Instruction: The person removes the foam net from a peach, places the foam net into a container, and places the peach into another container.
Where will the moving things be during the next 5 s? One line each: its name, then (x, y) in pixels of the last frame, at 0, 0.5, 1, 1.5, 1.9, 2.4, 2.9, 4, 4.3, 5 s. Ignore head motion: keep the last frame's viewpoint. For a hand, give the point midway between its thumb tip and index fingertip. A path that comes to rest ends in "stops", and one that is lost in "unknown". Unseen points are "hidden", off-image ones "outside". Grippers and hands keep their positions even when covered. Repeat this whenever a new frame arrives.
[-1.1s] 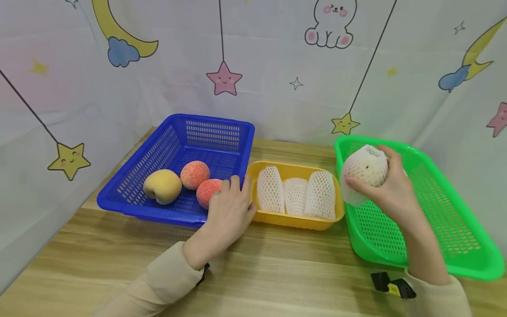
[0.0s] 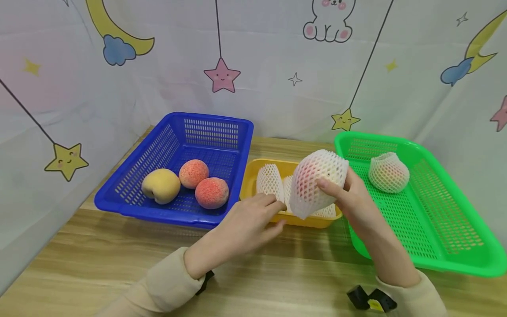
red and yellow peach: (319, 177) (314, 177) (312, 177) (299, 184) (297, 185) (291, 187) (285, 185) (277, 180) (275, 179) (266, 171)
white foam net: (318, 181) (312, 181) (308, 181) (301, 187) (300, 185) (301, 185) (300, 184) (310, 177) (313, 176) (319, 171)
left hand: (279, 216) (279, 214) (274, 195) (276, 196) (277, 194) (277, 192) (271, 189) (271, 179) (270, 179) (262, 171)
right hand: (314, 171) (312, 169) (310, 168) (304, 174) (302, 176) (306, 171) (310, 172) (326, 166) (329, 166) (336, 164)

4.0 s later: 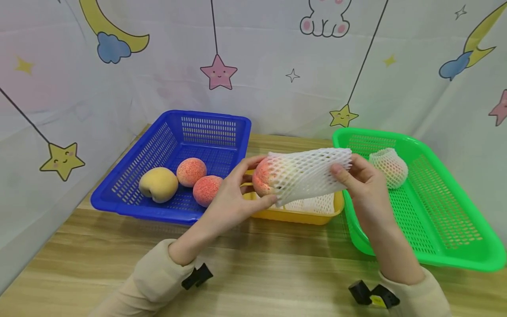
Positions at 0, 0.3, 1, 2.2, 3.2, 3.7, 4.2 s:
red and yellow peach: (275, 178) (274, 177) (265, 169) (220, 155) (179, 174) (176, 192) (177, 195)
white foam net: (308, 174) (311, 174) (317, 168) (305, 161) (293, 173) (292, 179) (292, 181)
left hand: (269, 177) (268, 176) (260, 169) (214, 151) (181, 171) (178, 187) (179, 191)
right hand: (324, 163) (327, 163) (334, 161) (310, 180) (299, 178) (283, 198) (280, 203)

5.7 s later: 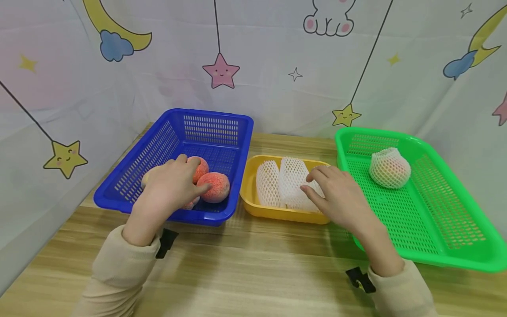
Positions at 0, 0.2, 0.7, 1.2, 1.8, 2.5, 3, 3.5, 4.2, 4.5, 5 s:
left hand: (201, 177) (206, 176) (229, 175) (239, 180) (241, 186) stops
right hand: (300, 187) (301, 185) (310, 181) (315, 178) (330, 185) (349, 191) (358, 188) (366, 178) (374, 153) (371, 156) (372, 167)

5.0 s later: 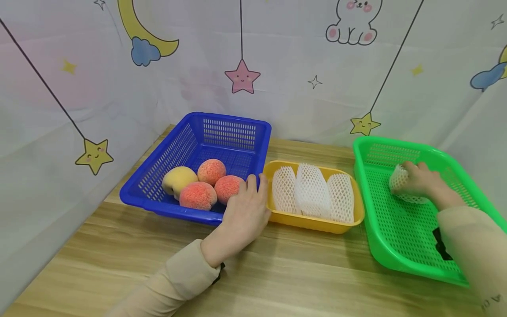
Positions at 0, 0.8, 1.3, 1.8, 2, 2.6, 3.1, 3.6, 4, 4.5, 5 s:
yellow peach: (406, 181) (408, 174) (399, 163) (390, 151) (386, 152) (376, 159) (368, 168) (360, 180) (353, 188) (340, 188) (334, 186)
white foam net: (406, 183) (407, 177) (397, 165) (389, 153) (384, 154) (375, 160) (369, 170) (361, 181) (354, 189) (342, 190) (334, 188)
left hand: (260, 190) (259, 189) (259, 189) (259, 189) (259, 189) (260, 189) (260, 189) (260, 191) (260, 195) (278, 202) (290, 211)
right hand: (392, 177) (393, 169) (384, 158) (376, 146) (372, 146) (358, 155) (353, 164) (345, 175) (336, 182) (322, 184) (320, 179)

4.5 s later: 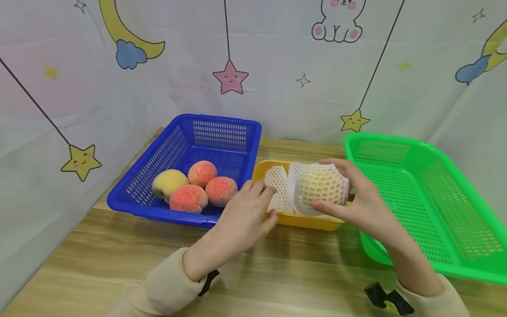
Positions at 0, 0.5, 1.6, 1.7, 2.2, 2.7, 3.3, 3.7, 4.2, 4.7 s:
yellow peach: (321, 187) (315, 185) (304, 184) (303, 185) (300, 187) (296, 189) (289, 188) (286, 185) (271, 171) (246, 153)
white foam net: (321, 188) (313, 187) (306, 188) (305, 189) (303, 189) (304, 188) (303, 186) (305, 183) (316, 171) (317, 162)
left hand: (267, 202) (279, 210) (282, 192) (282, 192) (282, 192) (279, 191) (276, 187) (274, 184) (263, 173) (236, 155)
right hand: (310, 182) (307, 177) (308, 175) (307, 175) (306, 176) (310, 178) (316, 177) (322, 173) (329, 168) (332, 164)

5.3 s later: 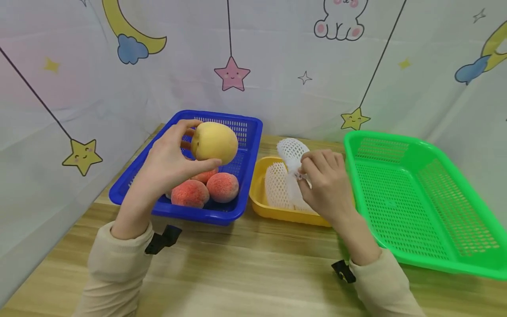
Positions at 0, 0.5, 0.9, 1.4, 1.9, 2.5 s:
yellow peach: (215, 144) (175, 149) (173, 150) (179, 151) (182, 150) (217, 143)
white foam net: (293, 156) (288, 161) (283, 174) (280, 179) stops
left hand: (207, 142) (175, 147) (170, 149) (177, 149) (180, 148) (183, 155)
right hand: (299, 170) (282, 172) (272, 188) (268, 196) (264, 197) (264, 199)

